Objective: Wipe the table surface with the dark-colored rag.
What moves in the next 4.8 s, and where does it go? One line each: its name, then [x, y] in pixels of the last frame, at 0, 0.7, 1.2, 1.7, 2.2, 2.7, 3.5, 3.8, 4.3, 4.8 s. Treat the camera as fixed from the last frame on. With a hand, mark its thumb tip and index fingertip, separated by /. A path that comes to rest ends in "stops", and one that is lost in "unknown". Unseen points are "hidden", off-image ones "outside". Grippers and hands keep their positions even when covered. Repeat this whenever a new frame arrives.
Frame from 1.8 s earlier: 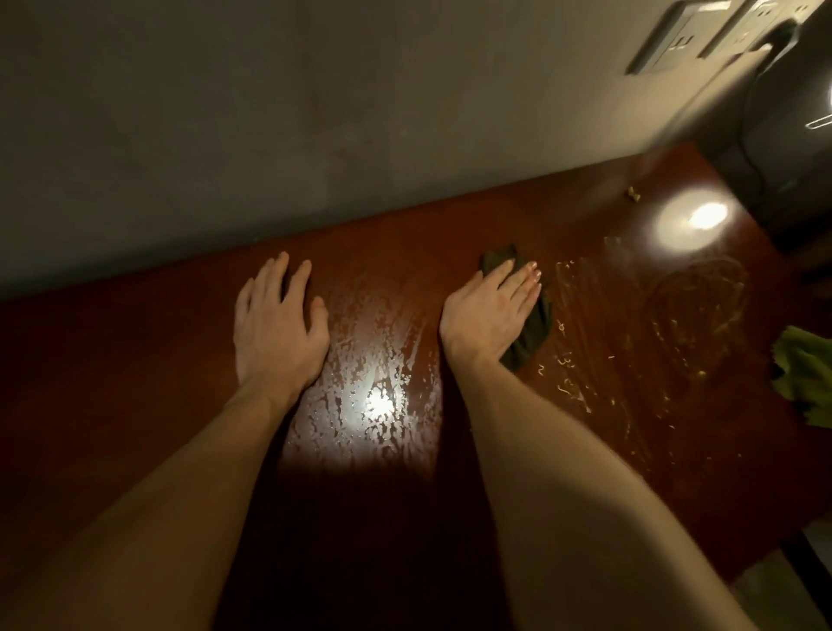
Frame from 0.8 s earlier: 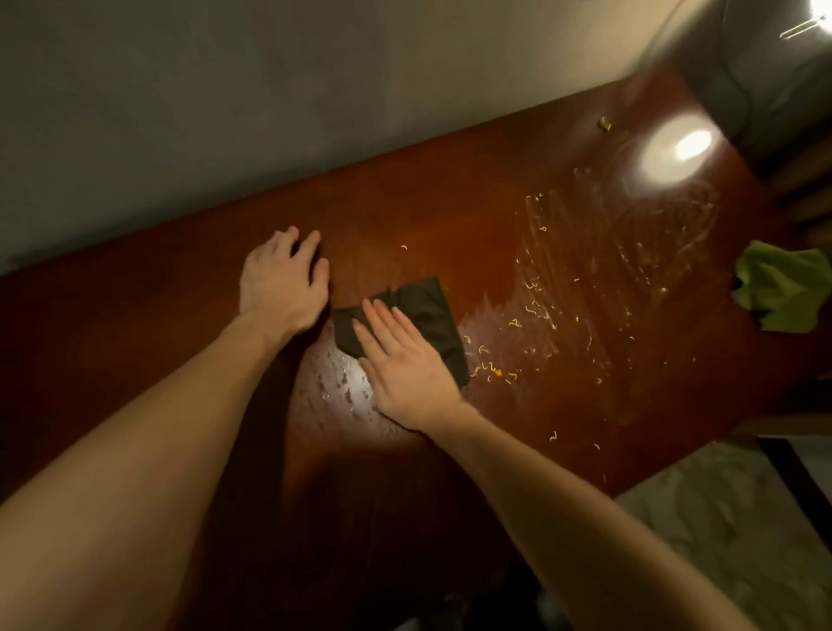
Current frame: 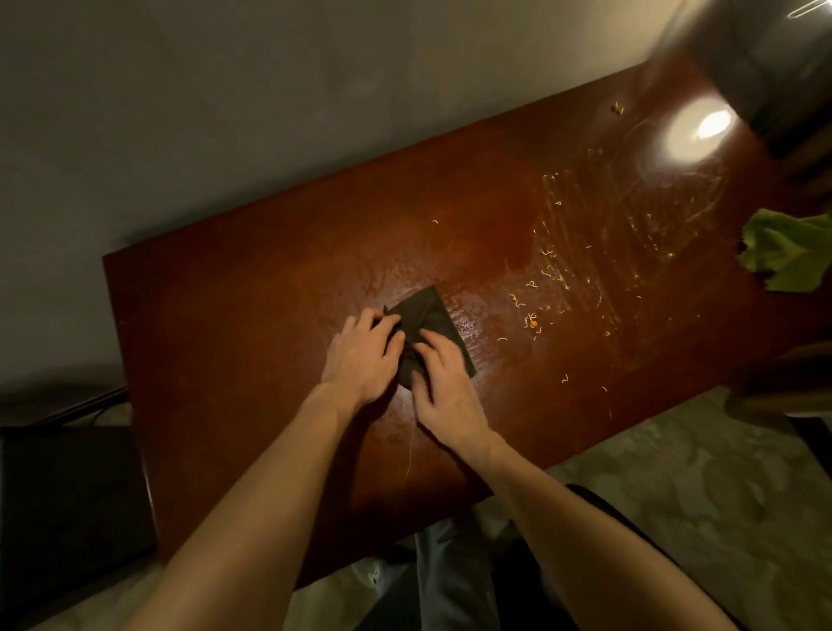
dark rag: [424, 336] [383, 269] [462, 211] [417, 289] [451, 394] [479, 422] [550, 411] [556, 398] [551, 373] [582, 398]
left hand: [402, 332]/[396, 317] [380, 280]/[367, 253] [466, 215]/[456, 200] [392, 289]/[392, 286] [409, 396]/[414, 393] [372, 390]/[374, 364] [469, 380]/[456, 341] [475, 361]/[455, 325] [470, 351]/[460, 311] [473, 354]/[461, 313]
right hand: [416, 372]/[419, 344] [382, 301]/[389, 257] [440, 254]/[475, 204] [399, 338]/[401, 289] [432, 402]/[444, 399] [441, 408]/[475, 412] [542, 384]/[603, 412] [557, 366]/[625, 391] [562, 353]/[588, 332] [591, 390]/[633, 389]

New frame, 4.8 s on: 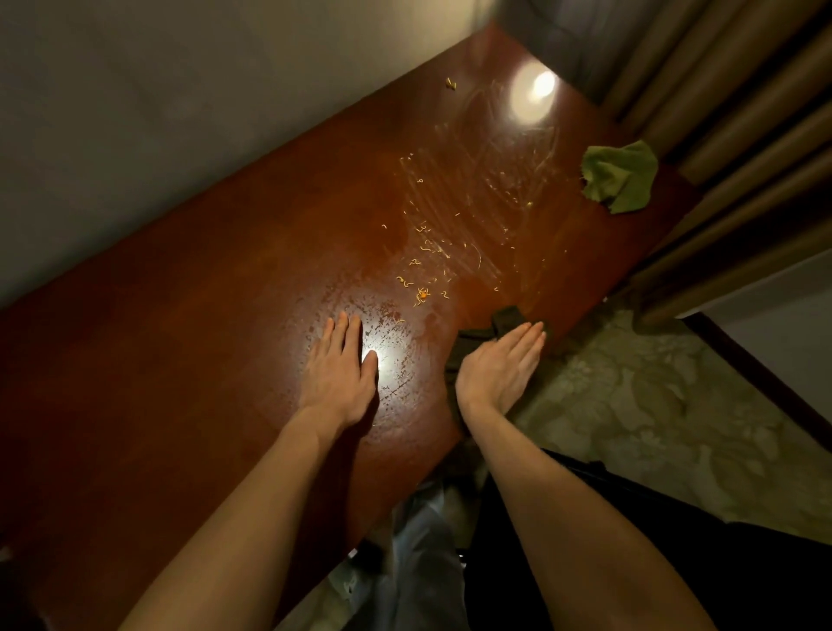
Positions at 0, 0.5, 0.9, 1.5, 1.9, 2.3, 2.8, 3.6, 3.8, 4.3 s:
dark rag: [489, 354] [393, 380] [389, 343] [410, 363] [463, 357] [492, 330] [505, 313] [512, 265] [527, 276] [538, 285]
yellow noodle crumbs: [422, 293] [422, 293] [420, 291] [429, 273] stops
left hand: [372, 344]/[351, 308] [365, 339]/[347, 306] [357, 340]/[348, 308] [367, 334]/[352, 299] [384, 331]/[363, 298] [397, 307]/[370, 276] [398, 293]/[371, 269] [396, 287]/[370, 260] stops
right hand: [493, 344]/[529, 332] [378, 390]/[398, 351] [381, 335]/[366, 301] [393, 367]/[376, 332] [458, 353]/[493, 325] [490, 316]/[539, 316] [500, 299]/[534, 280] [507, 252]/[516, 223] [532, 263]/[551, 240] [526, 271]/[550, 257]

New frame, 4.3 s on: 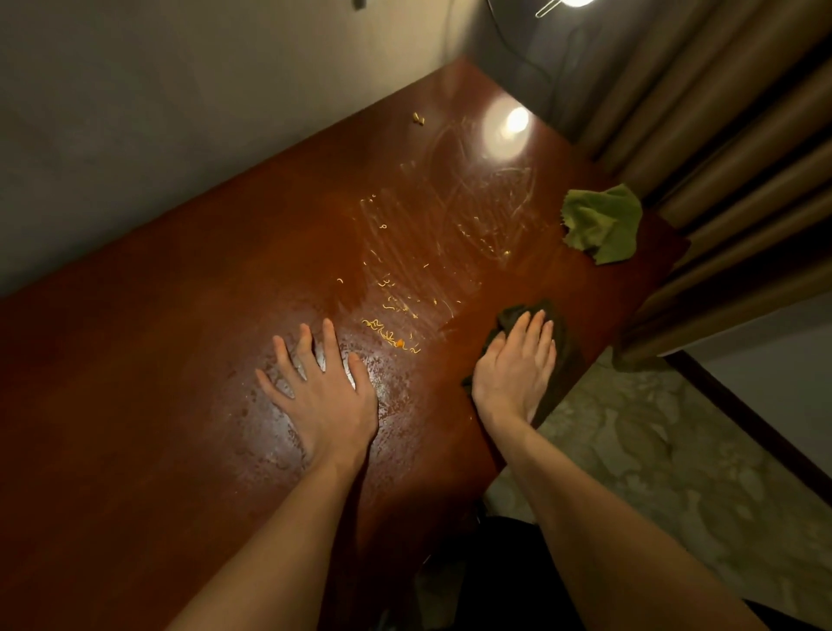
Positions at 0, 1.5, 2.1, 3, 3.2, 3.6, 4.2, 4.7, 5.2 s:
dark rag: [520, 349] [393, 344] [412, 325] [402, 391] [372, 413] [374, 322] [357, 365] [350, 293] [385, 363]
yellow noodle crumbs: [393, 338] [380, 304] [404, 260] stops
left hand: [350, 355]/[321, 323] [324, 349]/[309, 320] [323, 351]/[308, 319] [320, 348]/[306, 322] [317, 347]/[305, 322] [319, 348]/[308, 321] [311, 347]/[299, 320] [296, 340]/[280, 312] [310, 339]/[287, 308]
right hand: [505, 333]/[532, 315] [383, 375]/[359, 339] [387, 348]/[377, 309] [387, 407]/[391, 368] [351, 440]/[340, 395] [352, 335]/[347, 296] [321, 391]/[309, 349] [324, 294]/[336, 256] [367, 382]/[358, 339]

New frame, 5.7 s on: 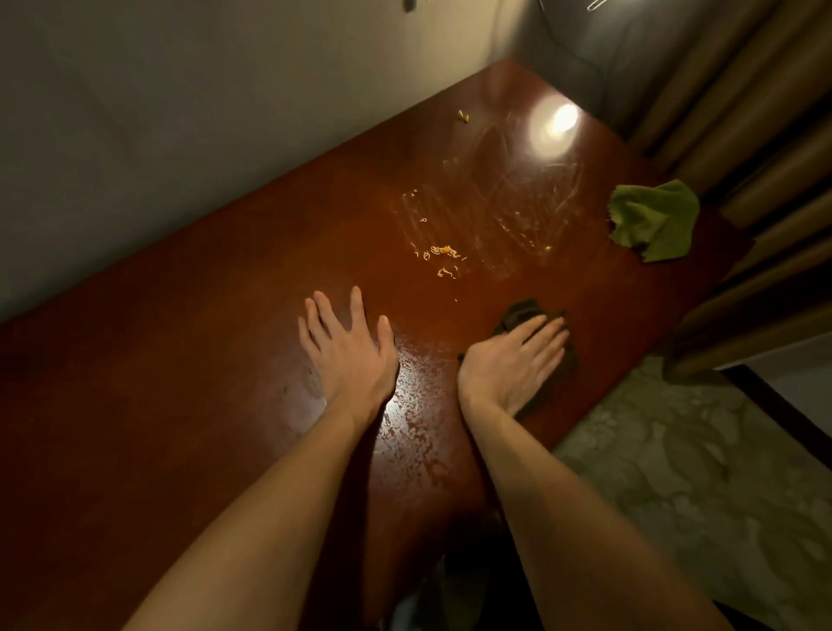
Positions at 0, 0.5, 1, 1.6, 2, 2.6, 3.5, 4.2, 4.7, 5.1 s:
dark rag: [526, 349] [496, 302] [553, 314] [535, 234] [497, 253] [555, 275] [571, 247] [502, 247] [562, 231] [557, 172]
left hand: [381, 316]/[350, 289] [383, 316]/[351, 285] [382, 273]/[358, 250] [376, 250]/[358, 227] stops
right hand: [504, 337]/[545, 319] [482, 298]/[504, 263] [542, 310]/[579, 293] [532, 238]/[526, 211] [492, 268]/[478, 238] [547, 277]/[560, 246] [563, 251]/[591, 227] [505, 257]/[488, 233] [556, 235]/[574, 209] [549, 175]/[558, 151]

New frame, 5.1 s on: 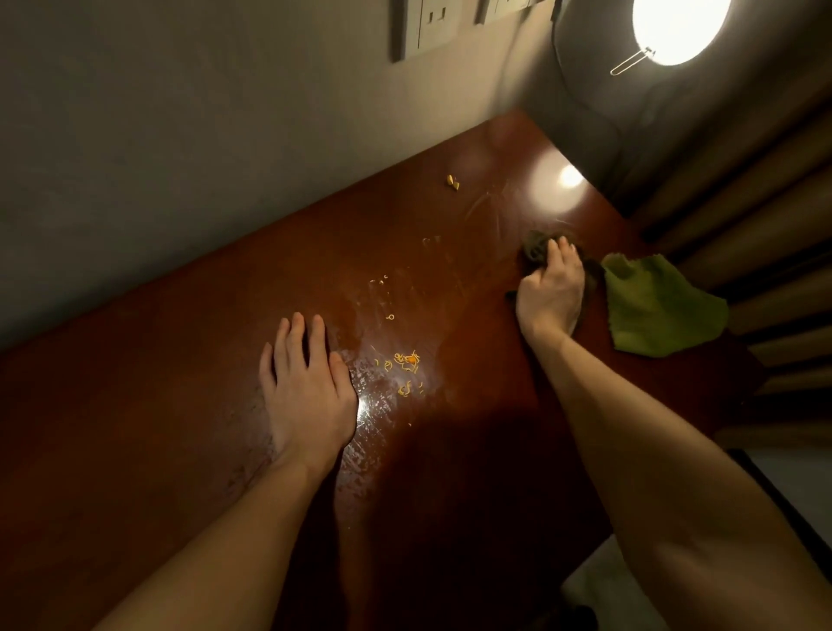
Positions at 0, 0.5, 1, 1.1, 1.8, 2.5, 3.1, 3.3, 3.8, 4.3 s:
dark rag: [553, 267] [488, 355] [563, 268] [561, 253] [511, 331] [516, 209] [512, 318] [526, 262] [485, 175] [496, 208]
right hand: [544, 271]/[557, 241] [492, 368]/[480, 332] [553, 272]/[583, 248] [553, 255]/[575, 229] [510, 340]/[512, 301] [520, 226]/[506, 195] [507, 324]/[513, 287] [517, 269]/[530, 229] [499, 196]/[484, 164] [495, 235]/[491, 189]

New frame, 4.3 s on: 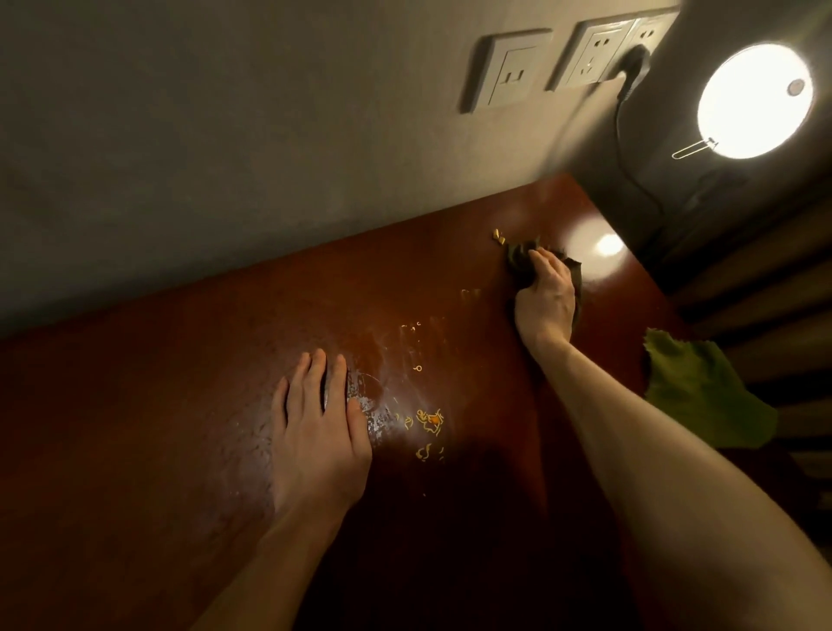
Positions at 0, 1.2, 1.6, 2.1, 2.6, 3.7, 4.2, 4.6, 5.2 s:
dark rag: [541, 269] [524, 239] [481, 251] [450, 359] [410, 309] [428, 420] [425, 452] [411, 480] [397, 504]
yellow noodle crumbs: [430, 422] [430, 422] [430, 422] [430, 422] [430, 422] [418, 456] hidden hidden hidden
right hand: [536, 297]/[538, 249] [536, 259]/[535, 219] [501, 265]/[477, 241] [461, 368]/[436, 338] [427, 317]/[395, 295] [445, 410]/[413, 395] [423, 446]/[382, 439] [415, 518]/[386, 446] [349, 517]/[365, 479]

